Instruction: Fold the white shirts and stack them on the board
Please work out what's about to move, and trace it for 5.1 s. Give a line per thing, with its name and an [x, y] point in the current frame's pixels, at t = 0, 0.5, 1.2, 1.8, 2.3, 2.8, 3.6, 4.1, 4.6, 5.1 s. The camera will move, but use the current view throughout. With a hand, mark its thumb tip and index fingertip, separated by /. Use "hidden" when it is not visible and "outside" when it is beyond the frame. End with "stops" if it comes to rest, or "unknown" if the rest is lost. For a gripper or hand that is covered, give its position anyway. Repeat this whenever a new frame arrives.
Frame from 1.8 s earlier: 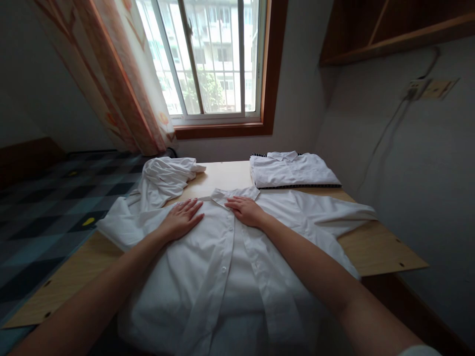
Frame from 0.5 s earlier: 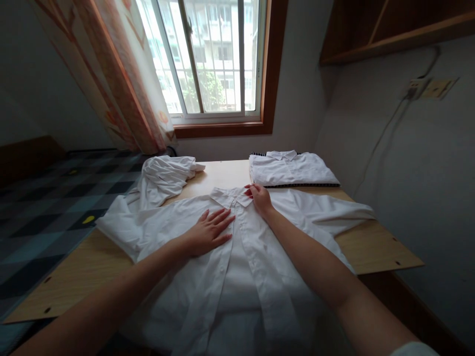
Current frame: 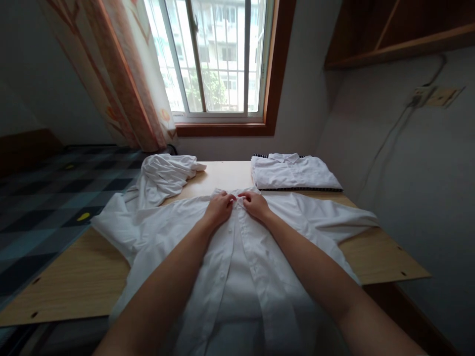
left hand: [231, 200]/[236, 198] [231, 201]/[236, 199] [237, 203]/[239, 203] [232, 204]/[238, 202] [229, 206]/[236, 202] [230, 203]/[234, 205] [232, 203]/[233, 206] [234, 200]/[230, 206] [234, 203]/[232, 205] [232, 202]/[234, 203]
right hand: [244, 199]/[238, 196] [242, 200]/[238, 201] [245, 198]/[242, 196] [242, 202]/[242, 205] [240, 199]/[239, 202] stops

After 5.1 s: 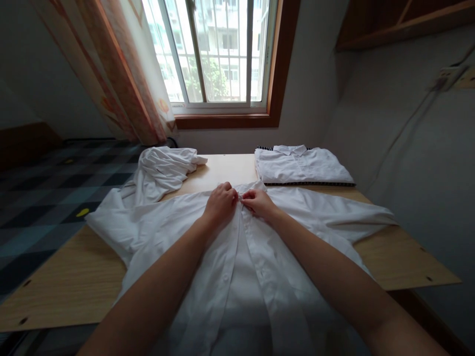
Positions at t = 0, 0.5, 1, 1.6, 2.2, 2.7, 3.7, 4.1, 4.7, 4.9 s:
right hand: [240, 202]/[242, 201] [241, 201]/[241, 202] [240, 201]/[238, 203] [240, 201]/[238, 202] [242, 202]/[237, 203] [244, 202]/[236, 203] [249, 202]/[239, 201] stops

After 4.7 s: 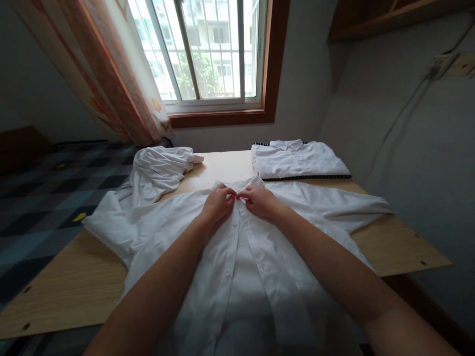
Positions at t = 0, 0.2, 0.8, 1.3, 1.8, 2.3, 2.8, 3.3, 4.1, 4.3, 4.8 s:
white button-up shirt: [243, 253] [244, 253] [244, 253] [242, 253] [243, 254] [244, 253] [244, 253] [244, 251] [246, 228] stops
left hand: [232, 197]/[236, 196] [234, 198]/[236, 196] [231, 195]/[232, 196] [236, 194]/[233, 199] [232, 197]/[233, 186] [209, 187]/[208, 188] [204, 189]/[199, 193] [195, 190]/[194, 190] [196, 156]/[196, 154] [212, 174]/[203, 165] [237, 180]/[237, 182]
right hand: [246, 201]/[236, 198] [247, 199]/[237, 198] [245, 199]/[238, 198] [244, 200]/[244, 199] [247, 191]/[248, 198] [271, 182]/[270, 183] [282, 184]/[282, 182] [288, 173]/[286, 173] [284, 144]/[280, 142] [277, 163]/[274, 154] [247, 182]/[242, 182]

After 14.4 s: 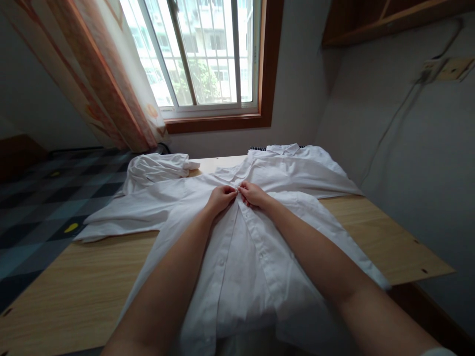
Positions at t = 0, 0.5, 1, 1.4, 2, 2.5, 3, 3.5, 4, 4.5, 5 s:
left hand: [237, 193]/[237, 197] [236, 191]/[236, 196] [235, 189]/[235, 195] [235, 190]/[235, 195] [230, 194]/[233, 189] [234, 192]/[234, 185] [231, 203]/[230, 190] [232, 192]/[233, 189] [233, 190]/[234, 182] [233, 190]/[236, 183] [231, 188]/[234, 190]
right hand: [238, 189]/[239, 192] [238, 189]/[239, 192] [239, 189]/[239, 192] [241, 188]/[239, 192] [254, 193]/[247, 192] [251, 220]/[250, 205] [248, 196]/[248, 196] [240, 193]/[238, 189] [238, 187]/[239, 190] [237, 188]/[238, 191] [238, 190]/[234, 191]

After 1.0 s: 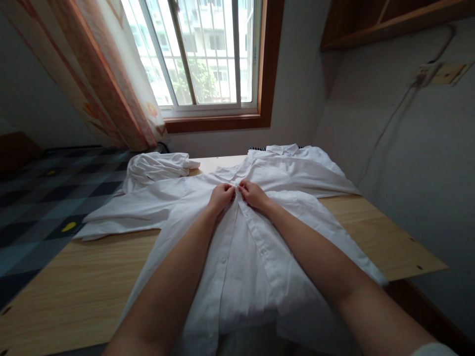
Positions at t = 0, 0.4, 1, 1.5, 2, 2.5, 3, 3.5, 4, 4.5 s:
left hand: [235, 189]/[236, 194] [235, 189]/[235, 194] [231, 193]/[233, 189] [234, 191]/[234, 184] [231, 202]/[230, 190] [232, 191]/[233, 188] [234, 189]/[234, 181] [233, 189]/[236, 183] [231, 187]/[234, 189] [234, 187]/[238, 182]
right hand: [239, 188]/[239, 191] [241, 188]/[239, 191] [254, 192]/[247, 192] [251, 218]/[250, 204] [249, 195]/[248, 195] [240, 192]/[238, 188] [239, 187]/[239, 189] [237, 188]/[238, 190] stops

